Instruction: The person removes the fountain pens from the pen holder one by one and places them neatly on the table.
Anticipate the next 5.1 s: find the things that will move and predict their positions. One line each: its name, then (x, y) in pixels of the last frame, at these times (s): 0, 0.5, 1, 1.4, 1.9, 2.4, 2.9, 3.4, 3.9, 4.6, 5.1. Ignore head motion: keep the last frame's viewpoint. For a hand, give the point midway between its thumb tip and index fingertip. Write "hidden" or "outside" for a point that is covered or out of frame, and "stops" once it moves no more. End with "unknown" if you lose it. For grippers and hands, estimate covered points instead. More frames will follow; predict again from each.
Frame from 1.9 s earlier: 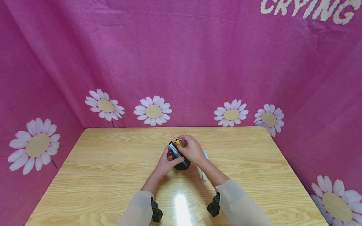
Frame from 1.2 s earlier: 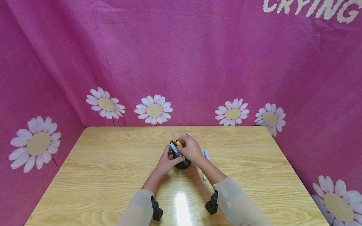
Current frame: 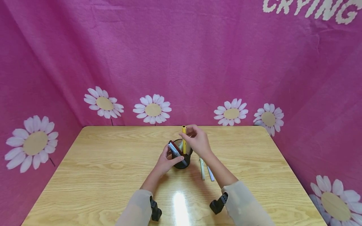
yellow fountain pen: (184, 140) (190, 134) (197, 134) (201, 135) (206, 138) (211, 142) (214, 146) (217, 149) (218, 153) (219, 157) (220, 160)
right hand: (184, 132) (190, 124) (196, 123) (200, 123) (204, 126) (209, 130) (212, 132) (215, 136) (216, 140) (217, 144) (217, 146)

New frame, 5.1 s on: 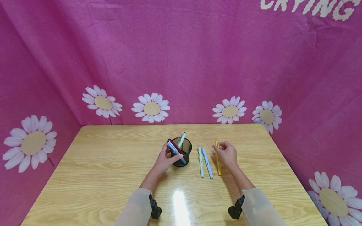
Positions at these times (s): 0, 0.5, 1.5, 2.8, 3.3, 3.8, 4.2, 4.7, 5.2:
right hand: (216, 144) (216, 144) (214, 146) (212, 147) (212, 147) (213, 147) (215, 148) (214, 146) (208, 140)

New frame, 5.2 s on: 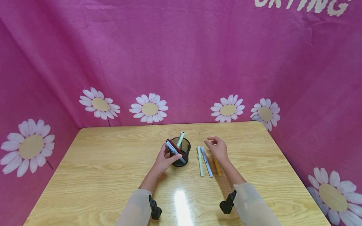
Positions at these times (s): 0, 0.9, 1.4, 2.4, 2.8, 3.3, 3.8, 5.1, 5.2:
pale green fountain pen: (180, 140) (180, 140) (180, 140) (180, 141) (181, 142) (182, 139) (185, 134) (201, 131) (202, 132)
right hand: (207, 139) (194, 132) (187, 132) (183, 134) (184, 134) (185, 131) (190, 123) (204, 116) (205, 117)

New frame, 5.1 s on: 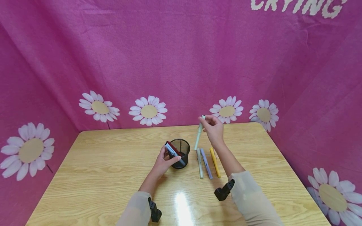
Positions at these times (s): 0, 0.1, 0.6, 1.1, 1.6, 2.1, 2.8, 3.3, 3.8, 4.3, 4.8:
pale green fountain pen: (200, 132) (201, 133) (208, 135) (215, 139) (218, 141) (221, 144) (224, 149) (225, 154) (225, 157) stops
right hand: (203, 118) (204, 118) (210, 121) (217, 123) (219, 125) (222, 128) (224, 133) (225, 137) (224, 140) stops

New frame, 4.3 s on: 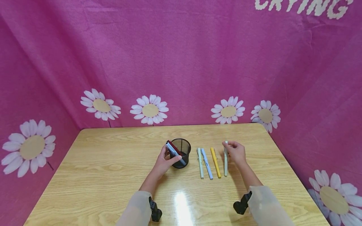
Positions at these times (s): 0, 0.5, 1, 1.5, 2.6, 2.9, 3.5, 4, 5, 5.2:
right hand: (225, 141) (225, 143) (224, 143) (222, 144) (220, 146) (219, 146) (218, 146) (218, 147) (219, 145) (218, 143)

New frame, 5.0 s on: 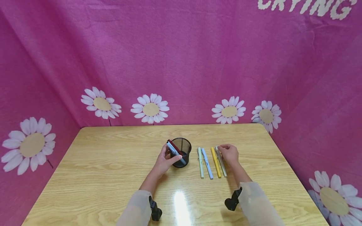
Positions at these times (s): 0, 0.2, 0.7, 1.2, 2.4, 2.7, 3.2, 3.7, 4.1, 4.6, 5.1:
right hand: (220, 145) (219, 143) (215, 140) (207, 138) (187, 140) (183, 140) (176, 143) (173, 144) stops

